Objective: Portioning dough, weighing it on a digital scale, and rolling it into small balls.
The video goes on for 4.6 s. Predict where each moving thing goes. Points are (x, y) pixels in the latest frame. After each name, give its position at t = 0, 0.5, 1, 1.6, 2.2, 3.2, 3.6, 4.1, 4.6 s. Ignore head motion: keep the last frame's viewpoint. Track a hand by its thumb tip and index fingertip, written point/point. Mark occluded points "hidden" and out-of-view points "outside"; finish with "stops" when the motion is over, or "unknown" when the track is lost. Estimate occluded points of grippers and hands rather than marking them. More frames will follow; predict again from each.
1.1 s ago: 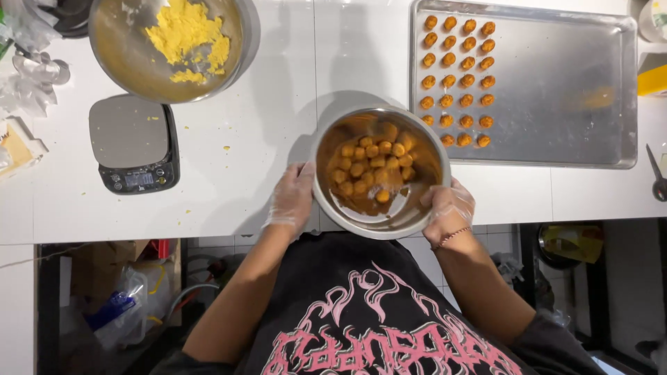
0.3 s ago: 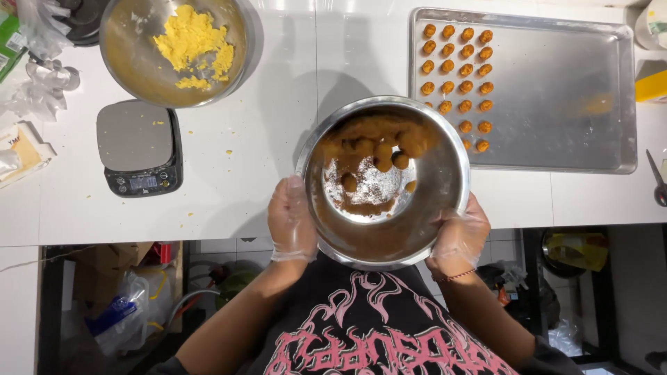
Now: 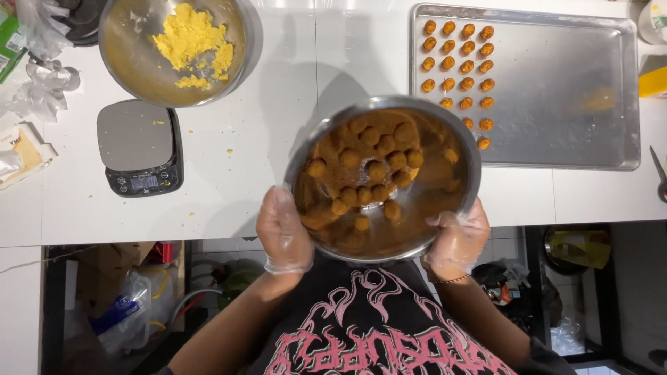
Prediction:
steel bowl of powder-coated dough balls: (384, 179) (380, 182) (375, 177) (386, 175) (360, 165) stops
small handful of coated dough balls: hidden hidden hidden hidden hidden hidden (371, 157) (359, 178) hidden
left hand: (286, 183)/(301, 208) (289, 186)/(304, 201) (290, 171)/(306, 177) (285, 176)/(307, 183) (306, 156)/(302, 163) (264, 162)/(269, 179) (253, 161)/(259, 177) (248, 161)/(255, 178) (230, 203)/(251, 212)
right hand: (427, 217)/(442, 195) (426, 216)/(438, 198) (430, 206)/(439, 192) (426, 200)/(440, 182) (403, 176)/(421, 151) (364, 172)/(353, 164) (380, 150)/(358, 140) (353, 159)/(347, 160) (534, 54)/(528, 52)

